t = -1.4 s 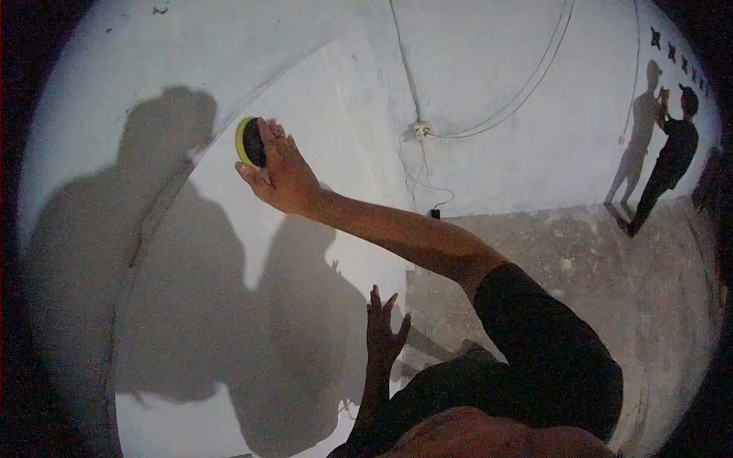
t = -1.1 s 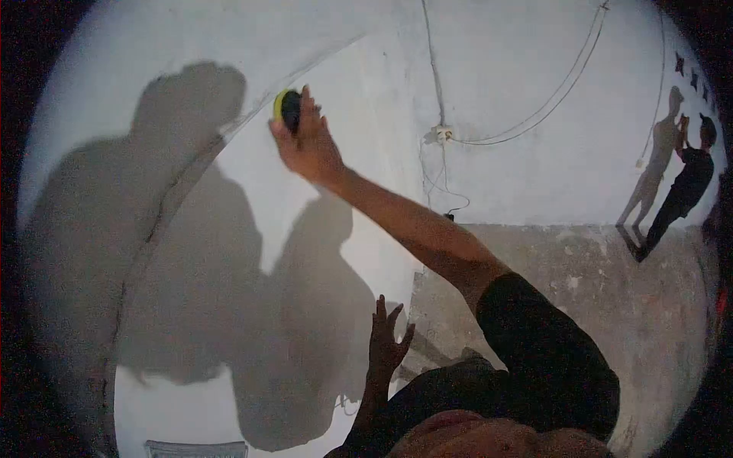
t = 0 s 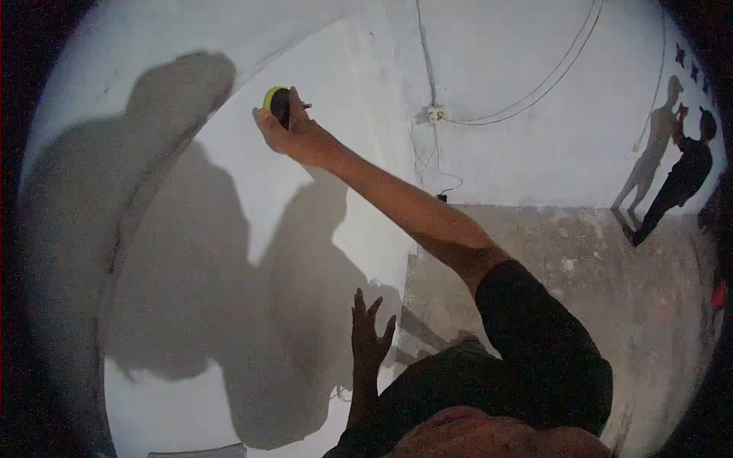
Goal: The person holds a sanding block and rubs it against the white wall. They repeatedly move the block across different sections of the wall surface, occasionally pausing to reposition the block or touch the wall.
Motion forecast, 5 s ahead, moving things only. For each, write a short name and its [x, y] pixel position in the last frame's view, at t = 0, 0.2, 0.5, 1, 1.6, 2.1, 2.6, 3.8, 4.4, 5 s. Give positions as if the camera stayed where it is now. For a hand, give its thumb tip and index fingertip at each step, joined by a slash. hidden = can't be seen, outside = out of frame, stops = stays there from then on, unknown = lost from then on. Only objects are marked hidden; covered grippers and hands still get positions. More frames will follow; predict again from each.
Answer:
round yellow and black sanding pad: [277, 105] [292, 85] [294, 102] [314, 110] [313, 184] [318, 224] [373, 281] [421, 306] stops
left hand: [394, 316]/[380, 297] [398, 319]/[384, 299] [397, 314]/[385, 294] [365, 291]/[351, 260] [316, 243]/[330, 205] [336, 328]/[350, 300] [382, 315]/[355, 295] [426, 327]/[409, 290] [421, 321]/[404, 292] [421, 319]/[405, 294]
right hand: [265, 110]/[305, 79] [274, 101]/[302, 74] [282, 123]/[282, 97] [298, 131]/[306, 104] [307, 196]/[327, 165] [315, 235]/[327, 207] [370, 284]/[368, 274] [426, 304]/[418, 303] [429, 311]/[428, 317] [440, 305]/[442, 303]

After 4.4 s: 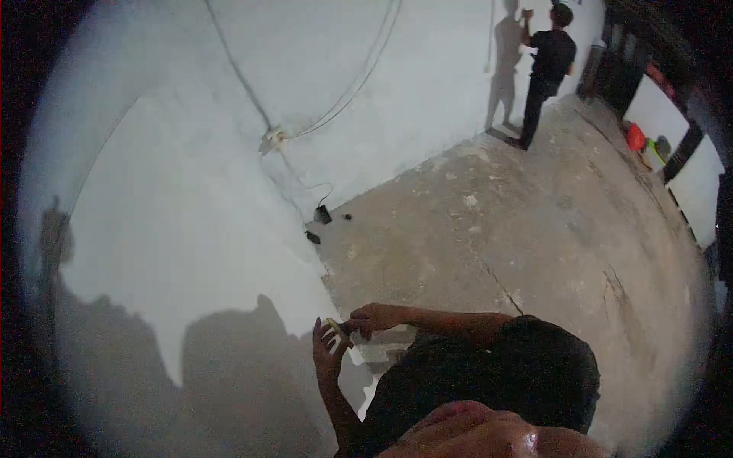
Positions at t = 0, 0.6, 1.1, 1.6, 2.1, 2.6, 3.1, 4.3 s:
round yellow and black sanding pad: [340, 331] [341, 328] hidden hidden hidden [431, 413] [452, 426] [449, 454]
left hand: [348, 338]/[319, 319] [348, 335]/[323, 320] [407, 312]/[382, 287] [457, 346]/[440, 321] [464, 365]/[438, 358] [449, 411]/[409, 411] [472, 438]/[423, 426] outside/[414, 434]
right hand: [349, 325]/[354, 329] [355, 315]/[357, 311] [316, 393]/[298, 364] [428, 434]/[392, 419] [487, 455]/[451, 449] [706, 304]/[715, 284] [471, 409]/[470, 401] [474, 445]/[469, 432]

